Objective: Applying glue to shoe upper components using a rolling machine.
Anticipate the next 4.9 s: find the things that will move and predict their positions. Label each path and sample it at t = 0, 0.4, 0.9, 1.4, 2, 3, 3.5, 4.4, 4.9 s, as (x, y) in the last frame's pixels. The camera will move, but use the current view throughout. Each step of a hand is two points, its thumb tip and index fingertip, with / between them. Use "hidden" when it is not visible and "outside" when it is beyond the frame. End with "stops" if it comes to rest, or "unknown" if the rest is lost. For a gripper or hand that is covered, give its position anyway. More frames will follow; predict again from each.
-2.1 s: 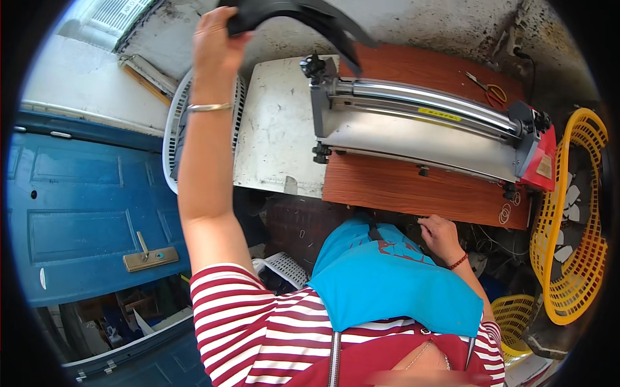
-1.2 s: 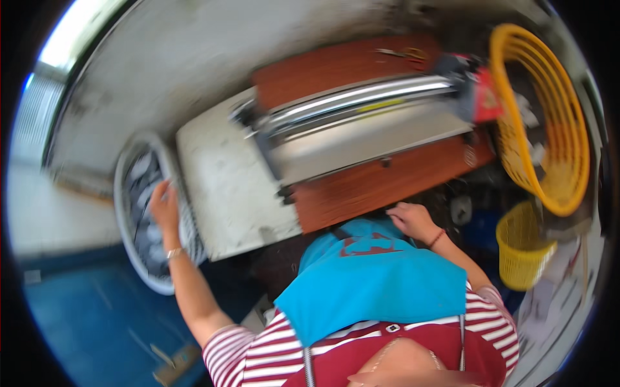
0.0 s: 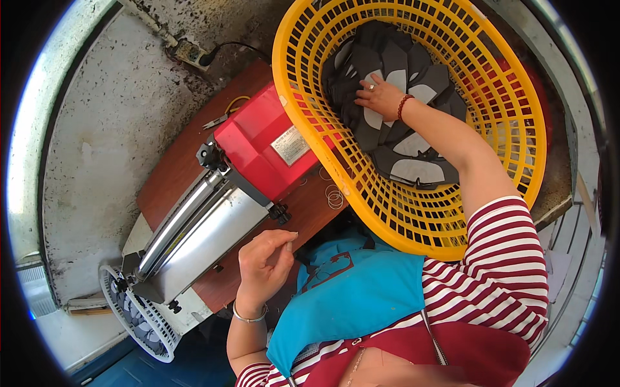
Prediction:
thick stack of black and grey shoe uppers: (412, 150) (419, 146) (427, 150) (436, 161) (439, 167) (457, 157) (450, 147) (406, 131) (403, 153)
left hand: (288, 243)/(292, 237) (281, 242)/(286, 236) (291, 245)/(297, 240) (299, 238)/(305, 232) (309, 241)/(314, 235) (316, 237)/(321, 230) (319, 236)/(321, 229) (323, 235)/(326, 229) (324, 234)/(329, 228)
right hand: (382, 116)/(356, 100) (413, 126)/(397, 94) (423, 146)/(418, 131) (435, 181)/(431, 158) (435, 187)/(431, 157) (465, 170)/(444, 145) (458, 163)/(445, 143) (406, 142)/(407, 111) (398, 153)/(399, 128)

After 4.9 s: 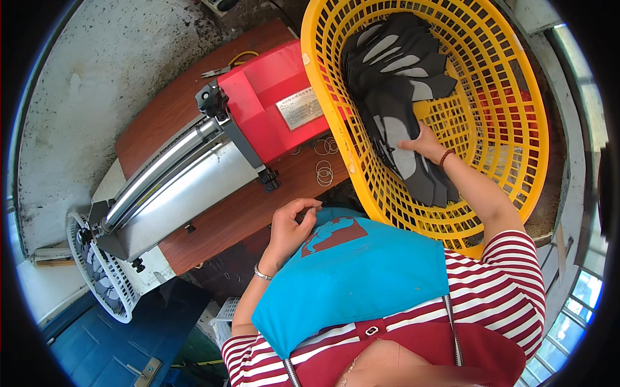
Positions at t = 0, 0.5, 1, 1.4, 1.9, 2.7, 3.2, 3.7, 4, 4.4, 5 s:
thick stack of black and grey shoe uppers: (402, 147) (414, 138) (402, 148) (396, 152) (397, 149) (407, 143) (407, 181) (185, 304) (180, 307) (195, 270) (195, 246)
left hand: (311, 210)/(317, 205) (309, 215)/(315, 209) (309, 210)/(315, 205) (313, 207)/(317, 200) (312, 207)/(316, 201) (314, 212)/(321, 207) (380, 244)/(358, 146) (238, 304)/(233, 249) (178, 268)/(202, 265) (199, 252)/(209, 234) (196, 235)/(186, 215)
right hand: (398, 146)/(404, 122) (417, 132)/(415, 120) (397, 141)/(409, 130) (389, 149)/(401, 132) (393, 142)/(405, 131) (408, 138)/(404, 133) (450, 196)/(425, 126) (243, 303)/(223, 263) (226, 269)/(200, 270) (231, 254)/(211, 259) (220, 250)/(211, 247)

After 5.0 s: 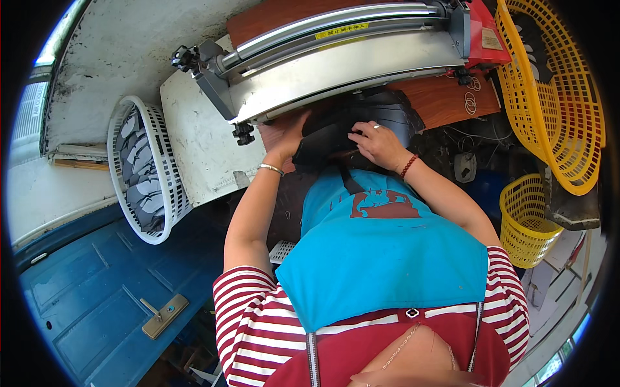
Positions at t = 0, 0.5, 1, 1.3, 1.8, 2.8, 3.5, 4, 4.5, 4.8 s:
thick stack of black and grey shoe uppers: (349, 124) (339, 115) stops
curved black shoe upper: hidden (331, 109) (376, 42) outside hidden hidden hidden hidden hidden hidden
curved black shoe upper: hidden hidden hidden hidden hidden (344, 90) outside hidden hidden hidden
curved black shoe upper: hidden hidden hidden hidden hidden hidden hidden (361, 53) (395, 38) hidden
bunch of black and grey shoe uppers: hidden hidden hidden hidden hidden hidden outside outside (306, 10) (299, 10)
left hand: (309, 136)/(306, 109) (277, 142)/(278, 133) (306, 5)/(305, 12) outside outside outside outside (299, 11)/(307, 11) outside outside
right hand: (360, 146)/(352, 139) (384, 119)/(375, 108) (358, 104)/(351, 92) (354, 142)/(347, 133) (394, 97)/(387, 86) (389, 116)/(382, 103) (350, 142)/(345, 132) (382, 75)/(376, 64) (361, 136)/(357, 121) (352, 141)/(349, 133)

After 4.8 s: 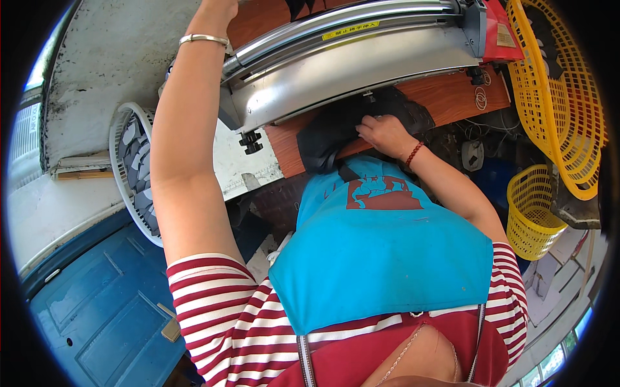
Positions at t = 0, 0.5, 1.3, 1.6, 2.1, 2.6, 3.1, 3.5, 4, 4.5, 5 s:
curved black shoe upper: hidden (381, 77) outside hidden hidden hidden hidden hidden hidden hidden hidden
curved black shoe upper: hidden hidden hidden (371, 63) (408, 37) hidden hidden hidden hidden hidden hidden
curved black shoe upper: hidden hidden hidden hidden hidden (372, 78) (402, 40) outside hidden hidden hidden
curved black shoe upper: hidden hidden hidden hidden hidden hidden hidden (337, 130) (388, 50) outside hidden
bunch of black and grey shoe uppers: (302, 7) (253, 11) outside outside outside outside outside outside (303, 1) outside (259, 5)
left hand: outside (301, 13)/(297, 13) outside outside outside outside outside/(295, 2) outside (300, 18)/(309, 21) outside (306, 15)/(310, 16)
right hand: (362, 139)/(359, 131) (419, 117)/(412, 107) (380, 136)/(375, 130) (410, 93)/(406, 82) (367, 132)/(361, 122) (414, 108)/(407, 95) (350, 126)/(344, 117) (363, 140)/(357, 132) (375, 89)/(367, 77) (361, 141)/(354, 132) (384, 76)/(377, 67)

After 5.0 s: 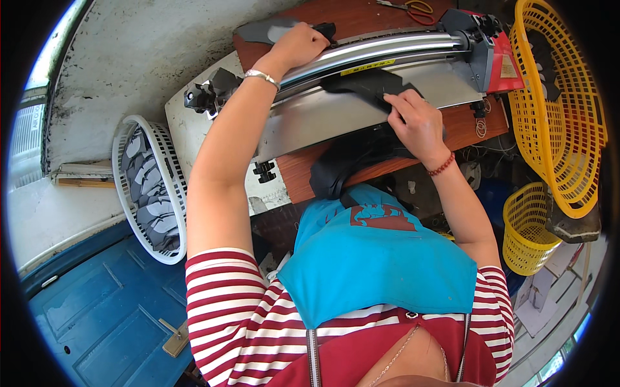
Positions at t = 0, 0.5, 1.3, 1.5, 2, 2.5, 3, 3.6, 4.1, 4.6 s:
curved black shoe upper: (378, 85) (362, 17) hidden hidden hidden hidden hidden hidden hidden hidden
bunch of black and grey shoe uppers: (276, 31) (303, 27) (79, 157) (112, 199) (147, 210) (147, 210) hidden hidden hidden hidden
curved black shoe upper: hidden hidden hidden hidden (355, 153) (374, 81) (374, 29) (301, 22) (308, 35) (304, 37)
curved black shoe upper: hidden hidden hidden hidden hidden hidden hidden (380, 112) (368, 102) (372, 84)
left hand: (319, 42)/(323, 43) (292, 6)/(293, 4) (74, 172)/(72, 170) (132, 181)/(129, 172) (147, 106)/(146, 96) (330, 41)/(322, 48) outside (305, 43)/(305, 39) (316, 42)/(305, 53) (305, 47)/(296, 50)
right hand: (393, 110)/(388, 101) (366, 158)/(357, 143) (366, 155)/(362, 151) (368, 160)/(364, 157) (406, 169)/(398, 163) (385, 109)/(380, 99) (360, 159)/(353, 154) (429, 143)/(425, 136) (368, 168)/(364, 161) (362, 119)/(349, 104)

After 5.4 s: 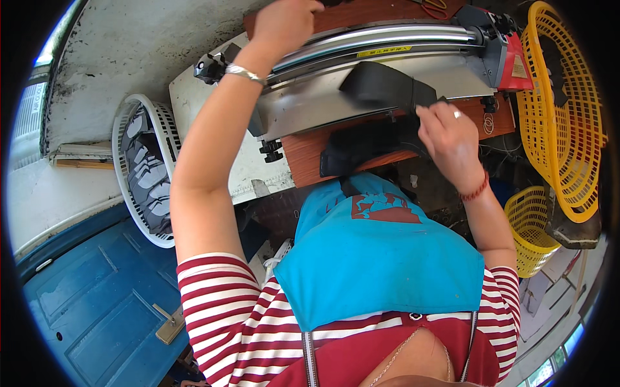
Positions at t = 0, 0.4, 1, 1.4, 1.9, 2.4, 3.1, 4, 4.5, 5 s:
curved black shoe upper: (395, 89) (425, 64) hidden hidden hidden hidden hidden hidden hidden hidden
curved black shoe upper: hidden hidden (401, 94) (421, 65) (408, 16) hidden hidden hidden hidden hidden
curved black shoe upper: hidden hidden hidden hidden hidden (385, 133) (427, 65) hidden hidden hidden
curved black shoe upper: hidden hidden hidden hidden hidden hidden hidden (416, 68) (408, 16) hidden
curved black shoe upper: hidden hidden hidden hidden hidden hidden hidden hidden (377, 135) (393, 65)
left hand: (313, 18)/(312, 11) (336, 14)/(328, 12) outside (322, 18)/(320, 18) outside (315, 1)/outside (331, 7)/(329, 9) (331, 23)/(333, 29) outside (338, 24)/(333, 32)
right hand: (424, 126)/(418, 112) (382, 152)/(378, 141) (433, 128)/(430, 118) (391, 141)/(385, 128) (393, 152)/(390, 147) (412, 159)/(406, 149) (386, 152)/(380, 140) (396, 117)/(393, 107) (393, 153)/(385, 141) (405, 90)/(401, 75)

